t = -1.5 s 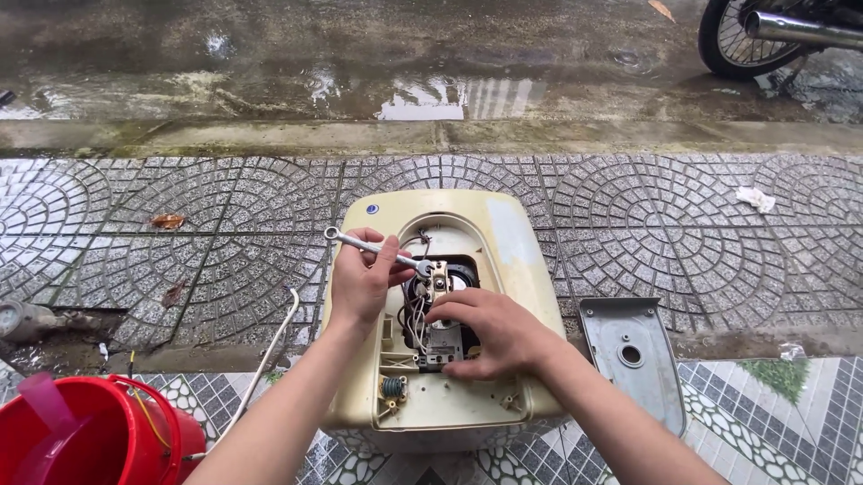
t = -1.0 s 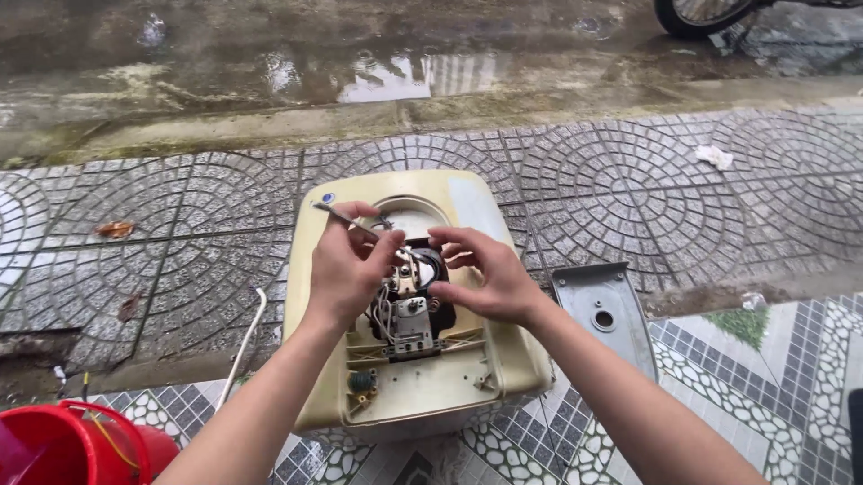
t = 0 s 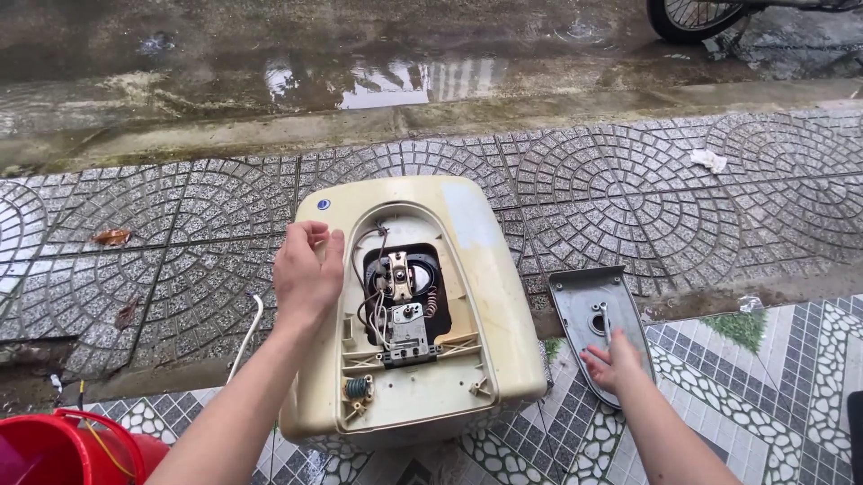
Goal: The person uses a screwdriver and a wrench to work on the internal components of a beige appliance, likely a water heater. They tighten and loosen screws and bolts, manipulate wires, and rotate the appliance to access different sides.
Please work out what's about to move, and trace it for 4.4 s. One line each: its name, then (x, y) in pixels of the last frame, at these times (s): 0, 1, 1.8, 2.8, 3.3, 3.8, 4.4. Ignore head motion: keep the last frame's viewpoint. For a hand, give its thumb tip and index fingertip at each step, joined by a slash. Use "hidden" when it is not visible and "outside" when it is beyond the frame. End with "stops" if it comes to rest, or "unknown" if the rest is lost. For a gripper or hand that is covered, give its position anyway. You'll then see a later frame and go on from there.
silver combination wrench: (607, 330) (570, 339) stops
screwdriver with orange and dark blue handle: hidden (539, 303) (412, 193) (467, 264) (475, 260) (461, 256) (459, 251)
left hand: (340, 233)/(324, 232) (344, 234)/(331, 234) (428, 218)/(384, 132) (465, 296)/(463, 223) (491, 288)/(489, 219) (477, 274)/(485, 221) (480, 252)/(474, 207)
right hand: (624, 328)/(608, 346) (540, 298)/(535, 306) (423, 314)/(417, 291) (443, 346)/(466, 337) (428, 343)/(434, 324) (440, 356)/(438, 338) (449, 353)/(443, 337)

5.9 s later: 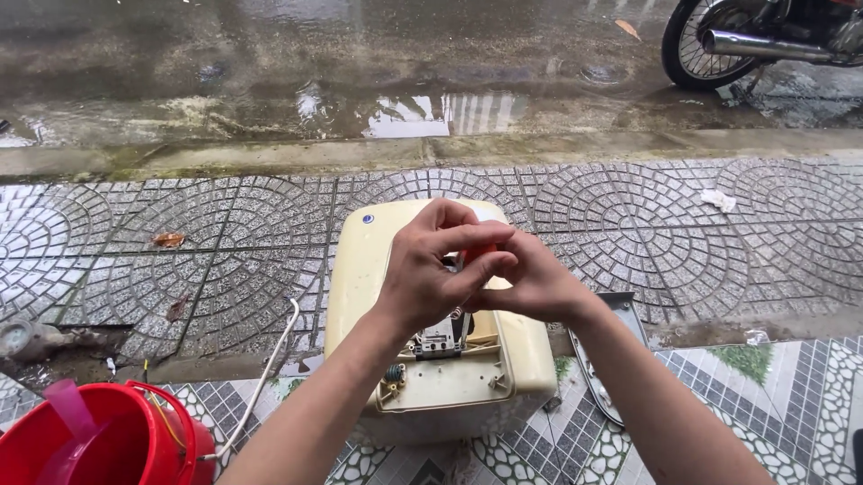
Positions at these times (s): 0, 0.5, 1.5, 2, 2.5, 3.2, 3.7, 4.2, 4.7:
left hand: (503, 254)/(503, 230) (497, 251)/(495, 223) (477, 238)/(505, 225) (496, 246)/(507, 224) (502, 258)/(502, 218) (501, 257)/(502, 235) (506, 257)/(499, 232) (502, 253)/(494, 235) (504, 256)/(490, 249)
right hand: (462, 300)/(459, 253) (464, 311)/(457, 262) (479, 302)/(468, 258) (472, 305)/(468, 264) (473, 300)/(469, 261) (470, 317)/(465, 272) (465, 305)/(468, 258) (467, 307)/(474, 245) (456, 307)/(462, 282)

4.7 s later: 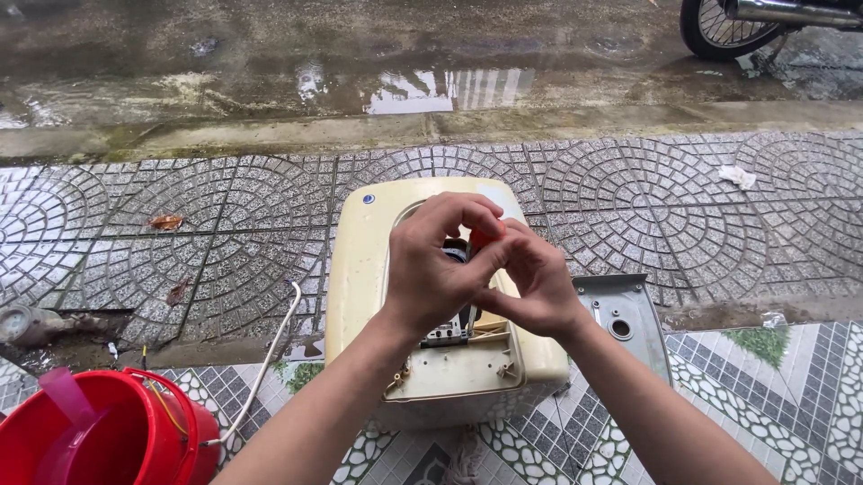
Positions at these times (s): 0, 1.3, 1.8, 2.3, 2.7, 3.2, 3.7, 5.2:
screwdriver with orange and dark blue handle: (483, 251) (491, 264) (475, 256) (479, 253) (478, 245) (490, 246) (486, 246) (371, 239)
beige water heater: (442, 296) (442, 296) (442, 296) (442, 296) (442, 296) (442, 296) (442, 296) (435, 271)
left hand: (516, 237)/(501, 229) (518, 250)/(522, 215) (528, 241)/(496, 263) (538, 226)/(499, 261) (546, 226)/(505, 228) (552, 223)/(506, 252) (536, 230)/(494, 257) (396, 264)/(367, 247)
right hand: (463, 292)/(470, 265) (485, 299)/(477, 267) (469, 295)/(477, 288) (470, 305)/(473, 285) (475, 302)/(462, 269) (469, 311)/(466, 270) (475, 312)/(477, 291) (482, 360)/(484, 292)

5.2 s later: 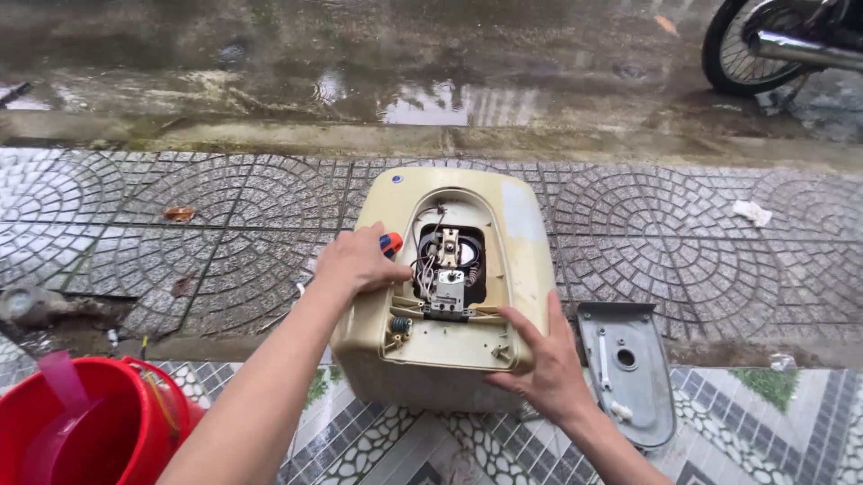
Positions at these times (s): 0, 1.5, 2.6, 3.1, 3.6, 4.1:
screwdriver with orange and dark blue handle: (387, 245) (387, 246) (444, 221) (464, 223) (464, 211) (467, 213)
left hand: (411, 272)/(382, 253) (418, 270)/(383, 229) (469, 238)/(456, 193) (484, 244)/(470, 196) (483, 230)/(467, 193) (468, 228)/(491, 168)
right hand: (488, 378)/(495, 309) (431, 314)/(429, 293) (436, 312)/(448, 302) (435, 311)/(443, 297) (434, 310)/(435, 293) (431, 312)/(445, 306)

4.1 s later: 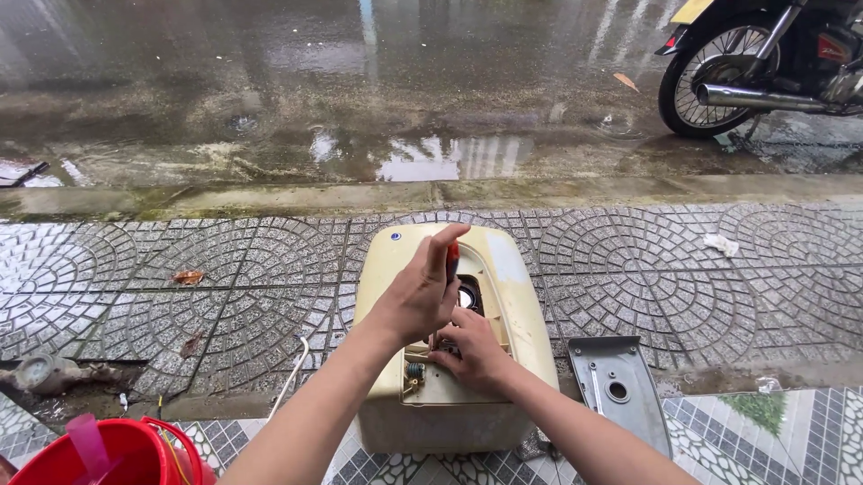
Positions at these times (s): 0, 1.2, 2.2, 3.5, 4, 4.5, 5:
screwdriver with orange and dark blue handle: (450, 265) (447, 264) (430, 274) (420, 275) (420, 275) (430, 274) (431, 266)
left hand: (450, 279)/(464, 230) (459, 254)/(471, 232) (454, 264)/(449, 238) (440, 261)/(441, 243) (439, 261)/(440, 242) (449, 259)/(451, 241) (450, 251)/(451, 233)
right hand: (426, 356)/(439, 349) (459, 307)/(434, 272) (433, 306)/(425, 263) (452, 296)/(448, 282) (452, 297)/(449, 281) (489, 275)/(484, 259) (471, 335)/(461, 299)

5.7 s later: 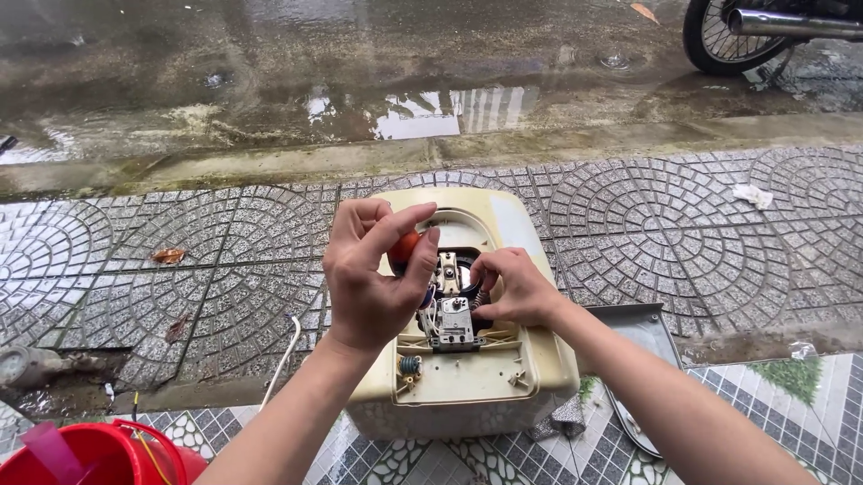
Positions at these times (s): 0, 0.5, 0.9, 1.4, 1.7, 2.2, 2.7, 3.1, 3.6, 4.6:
screwdriver with orange and dark blue handle: (406, 252) (404, 256) (406, 259) (397, 266) (403, 268) (424, 253) (442, 236) (447, 258) (440, 263) (397, 272)
left hand: (430, 231)/(430, 208) (425, 235)/(426, 213) (431, 239)/(432, 216) (422, 246)/(418, 220) (429, 249)/(426, 223) (450, 238)/(445, 211) (446, 234)/(453, 191) (469, 256)/(471, 222) (473, 268)/(471, 237) (396, 260)/(397, 233)
right hand: (473, 316)/(470, 286) (476, 320)/(483, 303) (475, 318)/(476, 301) (404, 329)/(405, 283) (424, 347)/(430, 336) (416, 350)/(421, 321) (433, 282)/(427, 198) (433, 297)/(437, 199) (422, 298)/(449, 198) (392, 302)/(397, 248)

